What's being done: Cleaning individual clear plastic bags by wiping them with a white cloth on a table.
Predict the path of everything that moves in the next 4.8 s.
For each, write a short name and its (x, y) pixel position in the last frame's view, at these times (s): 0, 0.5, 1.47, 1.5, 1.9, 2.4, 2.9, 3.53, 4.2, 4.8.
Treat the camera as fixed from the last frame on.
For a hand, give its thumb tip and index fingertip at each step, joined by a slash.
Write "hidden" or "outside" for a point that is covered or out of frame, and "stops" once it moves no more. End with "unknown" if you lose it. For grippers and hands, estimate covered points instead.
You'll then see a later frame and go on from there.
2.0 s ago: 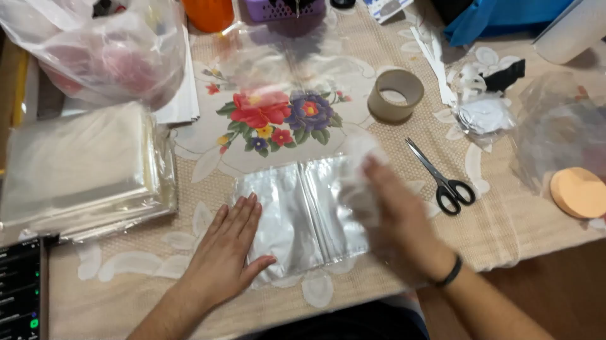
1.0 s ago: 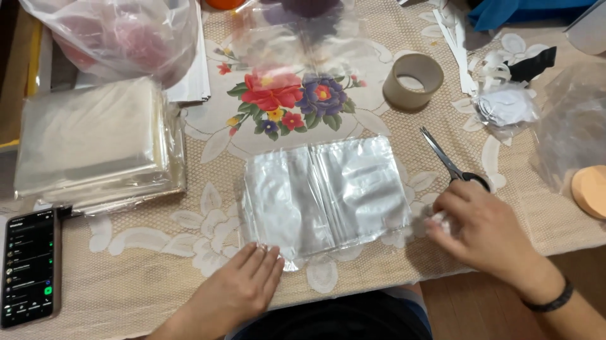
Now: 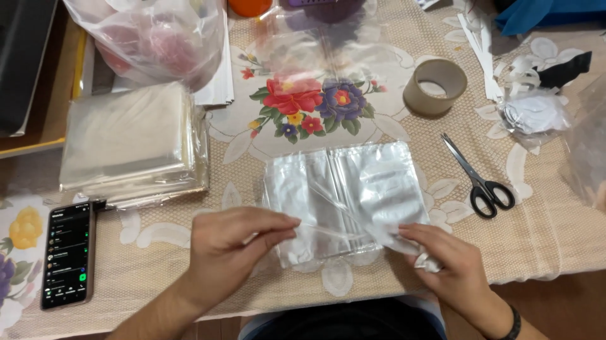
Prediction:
white cloth: (421, 257) (517, 150) (351, 89) (348, 88) (309, 74) (268, 59) (284, 20) (293, 60) (388, 22) (320, 60)
clear plastic bag: (343, 203) (344, 130) (323, 54) stops
left hand: (294, 237)/(293, 225) (254, 95)/(263, 94) (276, 29)/(261, 22) (277, 27)/(257, 16) (301, 101)/(290, 87) (296, 116)/(287, 97) (272, 94)/(277, 85) (291, 75)/(276, 52) (288, 74)/(282, 58) (286, 75)/(280, 58)
right hand: (401, 259)/(401, 235) (484, 123)/(479, 128) (370, 14)/outside (366, 11)/outside (318, 78)/(303, 72) (287, 73)/(265, 63) (303, 34)/(287, 10) (291, 70)/(286, 52) (377, 36)/(391, 23) (315, 82)/(315, 60)

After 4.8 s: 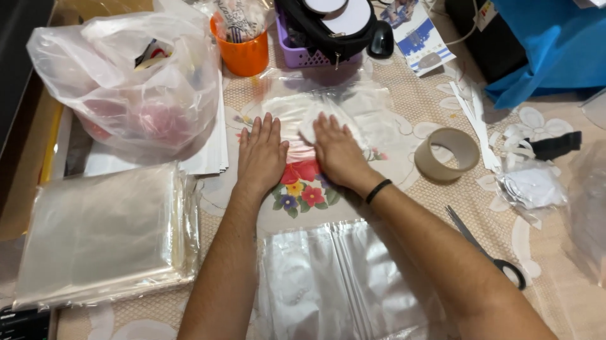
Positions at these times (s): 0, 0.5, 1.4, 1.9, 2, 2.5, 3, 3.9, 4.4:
white cloth: (320, 125) (395, 108) (327, 261) (374, 256) (311, 304) (461, 279) (326, 317) outside (395, 273)
left hand: (285, 140)/(278, 121) (288, 130)/(268, 105) outside/(295, 275) outside/(294, 276) outside/(295, 278) outside/(296, 284) outside/(408, 313) outside/(400, 305) outside/(354, 317)
right hand: (315, 146)/(314, 123) (409, 142)/(412, 119) (330, 290)/(324, 252) (381, 287)/(383, 252) (321, 333)/(314, 295) (471, 308)/(467, 271) (358, 337)/(323, 313) outside (418, 233)/(404, 244)

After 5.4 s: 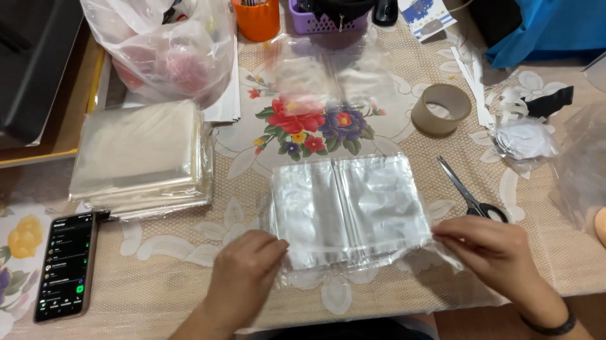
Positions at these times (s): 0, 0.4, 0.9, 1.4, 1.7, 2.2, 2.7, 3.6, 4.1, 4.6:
white cloth: (454, 253) (438, 86) (386, 58) (334, 50) (281, 81) (311, 37) (361, 53) (365, 54) (300, 83) (390, 33)
clear plastic bag: (348, 215) (348, 99) (332, 82) (331, 77) stops
left hand: (289, 258)/(288, 251) (277, 76)/(275, 71) (284, 64)/(282, 59) (295, 101)/(291, 85) (291, 114)/(287, 96) (279, 105)/(284, 93) (293, 104)/(288, 88) (289, 104)/(281, 81) (286, 109)/(273, 75) (288, 93)/(268, 70)
right hand: (439, 243)/(436, 233) (420, 58)/(425, 43) (378, 45)/(382, 39) (337, 45)/(338, 31) (296, 94)/(280, 82) (324, 50)/(311, 36) (353, 67)/(361, 55) (369, 44)/(372, 55) (288, 102)/(293, 79) (388, 38)/(398, 34)

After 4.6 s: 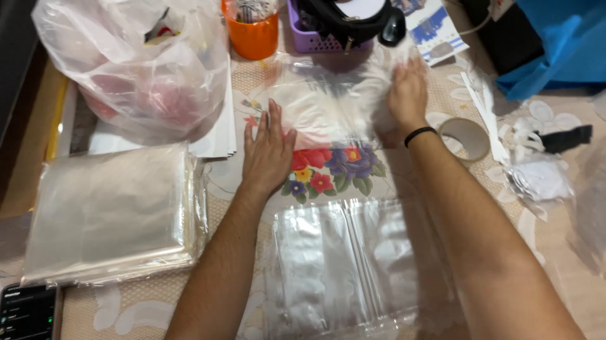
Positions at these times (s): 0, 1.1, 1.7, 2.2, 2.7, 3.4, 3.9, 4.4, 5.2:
white cloth: (401, 59) (260, 230) (286, 255) outside (302, 266) (409, 218) (362, 287) (467, 266) (474, 257)
left hand: (294, 129)/(270, 101) outside/(392, 326) (279, 270)/(309, 242) (291, 262)/(306, 234) (326, 313)/(312, 266) (318, 305)/(316, 243) outside/(323, 291) (294, 333)/(316, 319) (306, 308)/(324, 308)
right hand: (401, 65)/(409, 59) (279, 241)/(255, 217) (303, 274)/(283, 238) outside (305, 296)/(301, 251) (403, 233)/(413, 199) (370, 310)/(361, 272) (477, 280)/(450, 261) (488, 281)/(475, 302)

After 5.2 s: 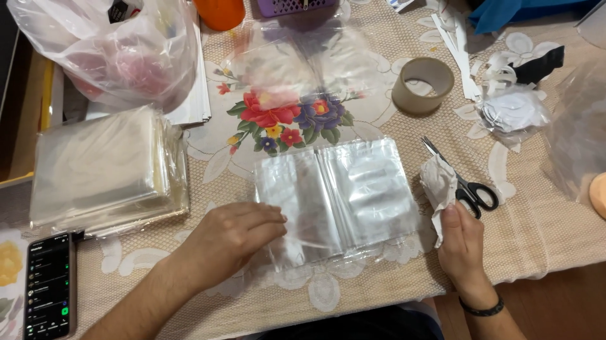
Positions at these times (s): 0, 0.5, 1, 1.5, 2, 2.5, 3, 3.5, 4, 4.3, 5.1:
white cloth: (438, 187) (453, 186) (459, 187) (462, 186) (465, 185) (267, 81) (253, 39) (283, 80) (342, 21) (335, 75) (363, 42)
clear plastic bag: (333, 203) (340, 186) (354, 180) (318, 74) (317, 62) stops
left hand: (270, 234)/(284, 233) (333, 123)/(336, 116) (367, 157)/(371, 147) (260, 34)/(261, 33) (253, 45)/(247, 37) (307, 132)/(293, 115) (299, 130)/(287, 102) (287, 120)/(276, 98) (291, 116)/(278, 92) (294, 120)/(283, 101) (291, 121)/(278, 98)
right hand: (451, 207)/(441, 229) (467, 208)/(447, 224) (470, 211)/(449, 219) (474, 210)/(452, 218) (476, 204)/(454, 218) (278, 89)/(265, 79) (264, 53)/(250, 39) (291, 93)/(279, 75) (355, 37)/(356, 15) (350, 96)/(337, 72) (373, 67)/(364, 42)

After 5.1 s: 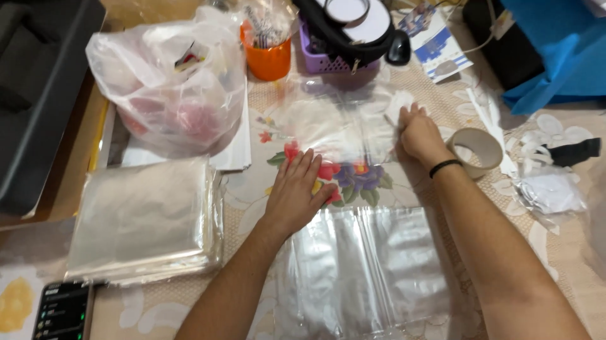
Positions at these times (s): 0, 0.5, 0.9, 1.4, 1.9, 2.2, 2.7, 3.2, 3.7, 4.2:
white cloth: (400, 109) (392, 233) (316, 246) (357, 201) outside (344, 270) (416, 252) (455, 288) (408, 230) (473, 227)
left hand: (337, 186)/(321, 158) outside/(402, 331) outside/(386, 326) (295, 262)/(326, 244) (299, 248)/(312, 227) (334, 320)/(331, 266) (335, 318)/(320, 245) (335, 318)/(330, 254) outside/(332, 309) (302, 327)/(314, 321)
right hand: (407, 133)/(400, 109) (421, 255)/(399, 219) (352, 258)/(316, 241) (392, 219)/(365, 191) outside (343, 309)/(340, 267) (419, 257)/(419, 221) (458, 322)/(449, 287) (422, 263)/(402, 231) (490, 266)/(481, 233)

